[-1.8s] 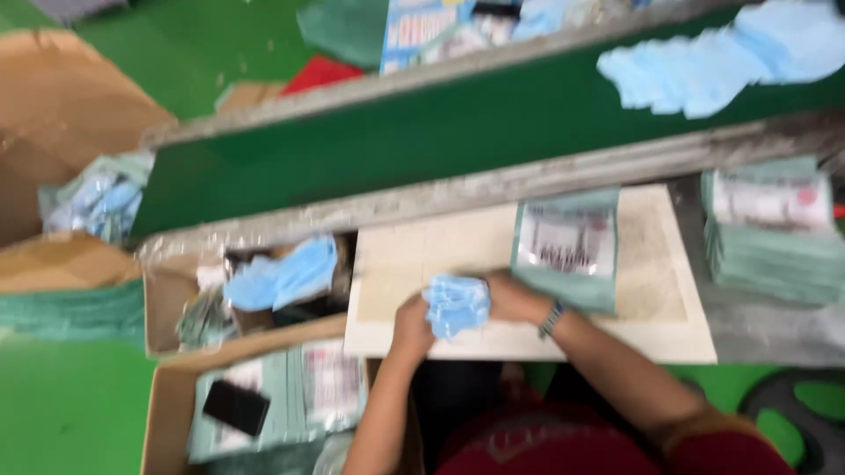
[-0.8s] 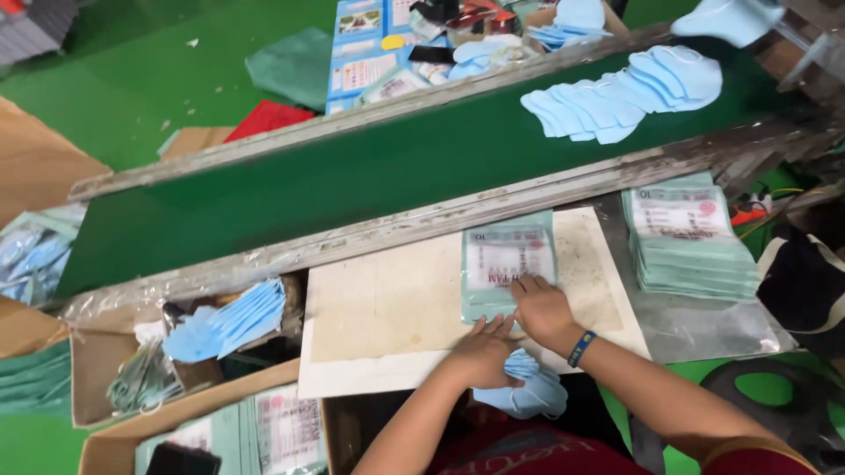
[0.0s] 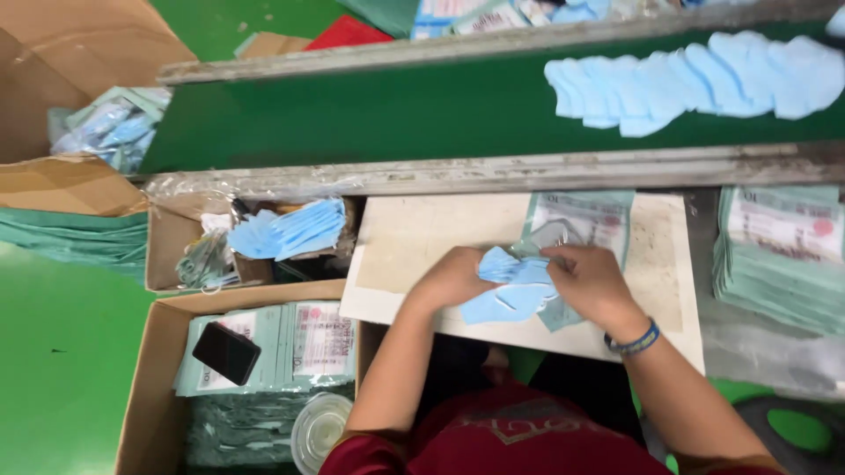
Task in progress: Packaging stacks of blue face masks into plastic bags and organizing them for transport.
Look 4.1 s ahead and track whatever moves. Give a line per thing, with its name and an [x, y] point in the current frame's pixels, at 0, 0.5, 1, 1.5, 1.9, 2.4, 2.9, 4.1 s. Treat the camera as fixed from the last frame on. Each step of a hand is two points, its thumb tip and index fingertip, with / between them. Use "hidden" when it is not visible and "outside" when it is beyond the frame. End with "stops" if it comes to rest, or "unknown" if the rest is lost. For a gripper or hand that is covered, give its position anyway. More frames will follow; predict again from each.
stack of blue face masks: [510, 286] [540, 241] [569, 345] [571, 344] [582, 331] [535, 309] outside hidden
green printed plastic bag: [565, 257] [576, 233] [569, 338] [571, 335] [580, 319] [535, 302] outside hidden
stack of blue face masks: [627, 92] [627, 92] [627, 92] [627, 92] [627, 92] [627, 92] [603, 61] [457, 245]
left hand: [505, 288]/[507, 273] [526, 269]/[532, 258] [535, 331]/[531, 326] [551, 318]/[536, 317] [547, 316]/[539, 309] [522, 301]/[527, 287] [416, 172]/[417, 170] [457, 278]/[449, 224]
right hand: [551, 268]/[546, 253] [527, 285]/[527, 246] [559, 321]/[556, 312] [592, 301]/[588, 298] [611, 281]/[607, 278] [582, 244]/[585, 241] [625, 93]/[650, 66] [480, 276]/[464, 230]

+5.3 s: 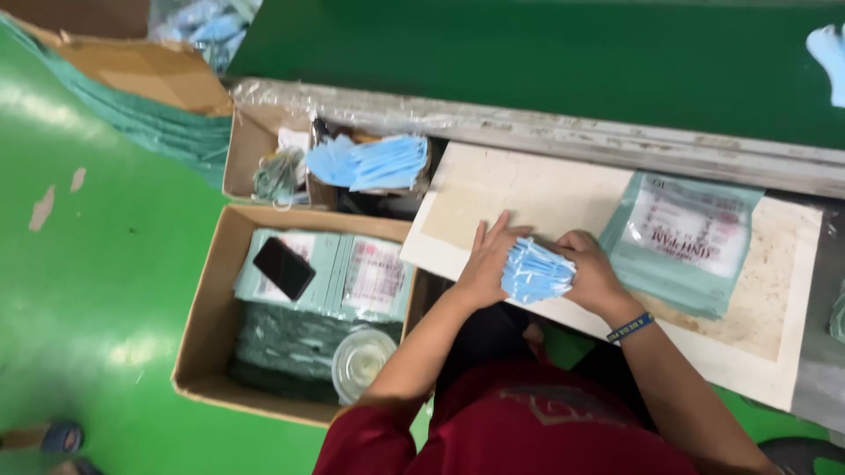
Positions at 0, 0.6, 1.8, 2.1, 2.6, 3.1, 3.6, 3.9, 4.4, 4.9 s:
stack of blue face masks: [536, 270] [496, 322] [607, 259] [642, 241] [658, 373] [653, 370] [356, 6] outside hidden hidden
green printed plastic bag: [683, 240] [679, 229] [722, 255] [702, 249] [649, 365] [658, 363] [344, 17] outside hidden hidden
stack of blue face masks: hidden hidden [758, 40] [758, 40] [758, 40] [758, 40] [758, 40] [680, 50] [697, 38] [534, 223]
left hand: [529, 273]/[527, 229] [503, 292]/[520, 270] [608, 260]/[606, 246] [610, 256]/[616, 247] [597, 359]/[595, 351] [621, 326]/[610, 315] [334, 95]/[348, 95] [530, 102]/[507, 86] [679, 69]/[644, 29] [525, 263]/[515, 201]
right hand: [542, 283]/[541, 252] [631, 285]/[627, 275] [618, 264]/[629, 235] [603, 279]/[618, 235] [613, 344]/[607, 321] [636, 318]/[637, 316] [741, 116]/[768, 91] [646, 102]/[702, 79] [710, 75]/[767, 47] [538, 267]/[537, 231]

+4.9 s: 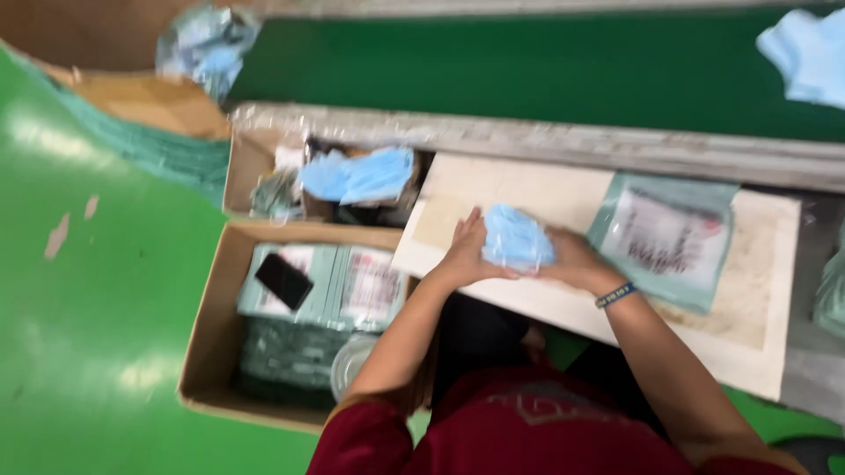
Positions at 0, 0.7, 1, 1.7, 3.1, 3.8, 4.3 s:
stack of blue face masks: [516, 239] [543, 289] [549, 317] [625, 380] [622, 310] [611, 372] [620, 373]
green printed plastic bag: [664, 237] [664, 237] [662, 242] [667, 249] [604, 306] [610, 365] [620, 367]
left hand: [513, 278]/[500, 217] [523, 316]/[519, 278] [529, 320]/[545, 278] [612, 379]/[625, 346] [592, 323]/[605, 317] [593, 340]/[587, 331] [598, 337]/[593, 322]
right hand: [526, 281]/[524, 245] [526, 322]/[521, 294] [654, 303]/[655, 291] [664, 279]/[666, 277] [544, 375]/[525, 346] [629, 335]/[628, 324] [686, 327]/[684, 322]

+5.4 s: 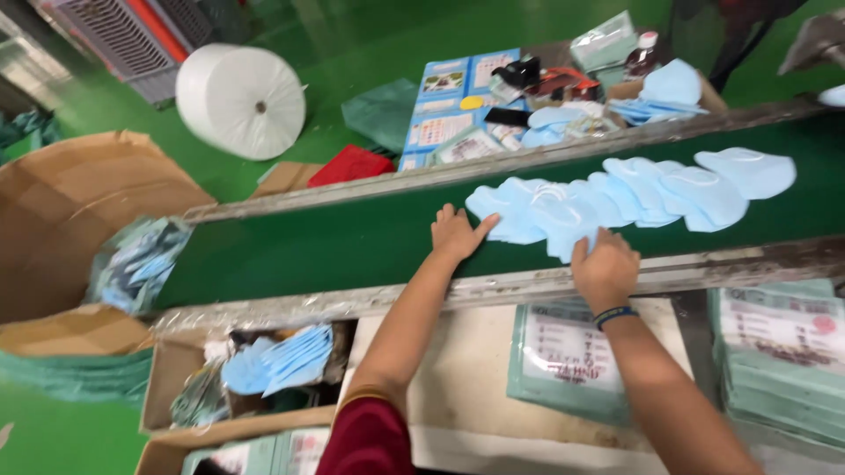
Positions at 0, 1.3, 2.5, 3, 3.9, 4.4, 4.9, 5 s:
stack of blue face masks: [548, 214] [432, 400] [438, 468] outside [486, 432] [509, 403] outside outside
green printed plastic bag: [568, 356] [568, 356] [547, 353] [558, 356] [557, 393] [540, 402] outside outside
left hand: [499, 219]/[464, 216] [448, 415]/[426, 366] [437, 455]/[431, 416] outside/[564, 439] [489, 408]/[492, 401] [492, 425]/[510, 410] outside/[499, 465] outside/[485, 448]
right hand: [584, 239]/[598, 231] [450, 420]/[439, 368] [566, 396]/[555, 376] [571, 383]/[566, 368] [514, 414]/[515, 376] [511, 439]/[505, 399] outside/[534, 467] outside/[532, 471]

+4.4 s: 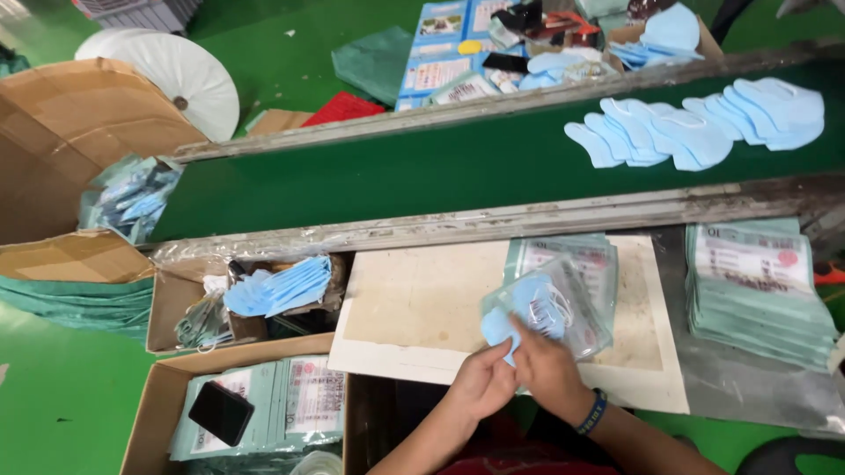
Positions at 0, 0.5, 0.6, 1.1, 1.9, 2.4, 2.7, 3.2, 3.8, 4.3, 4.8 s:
stack of blue face masks: [523, 311] [541, 407] [537, 406] [561, 401] [164, 191] stops
green printed plastic bag: [552, 310] [537, 393] [532, 394] [559, 389] [161, 187] stops
stack of blue face masks: [647, 135] [647, 135] [647, 135] [647, 135] [588, 140] [580, 157] [498, 289] [481, 351] [464, 348] [559, 392] [576, 373]
green printed plastic bag: [574, 264] [574, 264] [574, 264] [574, 264] [574, 264] [574, 264] [574, 264] [574, 264] [558, 275] [564, 273] [578, 282]
left hand: [503, 339]/[519, 327] [519, 380]/[513, 362] [515, 375]/[504, 342] [555, 375]/[539, 376] [512, 198]/[487, 184] [580, 182]/[549, 143] [483, 316]/[487, 272] [478, 367]/[475, 330] [455, 363]/[450, 335] [553, 398]/[559, 352] [561, 382]/[567, 363]
right hand: [521, 347]/[517, 312] [545, 384]/[541, 372] [546, 385]/[540, 374] [603, 360]/[596, 354] [590, 174]/[621, 165] [622, 154]/[629, 146] [524, 331]/[511, 281] [489, 362]/[493, 327] [579, 333]/[573, 321] [576, 332]/[573, 319] [575, 309]/[563, 302]

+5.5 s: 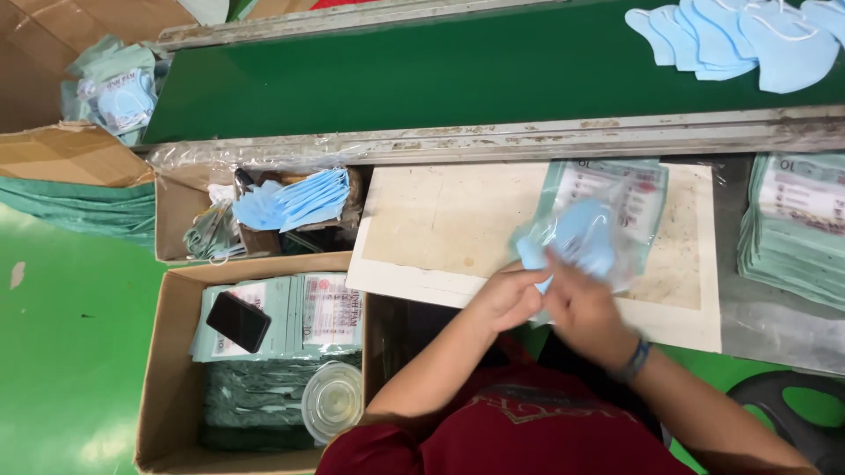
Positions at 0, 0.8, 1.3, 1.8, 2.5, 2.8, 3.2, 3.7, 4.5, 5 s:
stack of blue face masks: [570, 245] [582, 332] [590, 318] [40, 52] [118, 94] stops
green printed plastic bag: [581, 244] [582, 321] [595, 310] [63, 53] [111, 87] stops
stack of blue face masks: [726, 40] [726, 40] [726, 40] [740, 7] [608, 5] [599, 85] [499, 259] [525, 279] [574, 309] [589, 329]
green printed plastic bag: [614, 195] [614, 195] [614, 195] [614, 195] [614, 195] [614, 195] [614, 195] [614, 195] [611, 195] [618, 230]
left hand: [548, 280]/[562, 262] [566, 298]/[561, 288] [560, 304]/[550, 302] [286, 171]/[296, 160] [605, 51]/[556, 21] [574, 131]/[540, 56] [506, 290]/[488, 227] [508, 289]/[508, 254] [563, 312]/[578, 243] [563, 319]/[574, 297]
right hand: [548, 296]/[545, 256] [587, 294]/[583, 286] [622, 293]/[617, 281] [744, 66]/[792, 37] [607, 54]/[608, 56] [649, 87]/[629, 71] [515, 279]/[518, 251] [531, 285]/[537, 259] [604, 255]/[604, 242] [604, 242]/[592, 235]

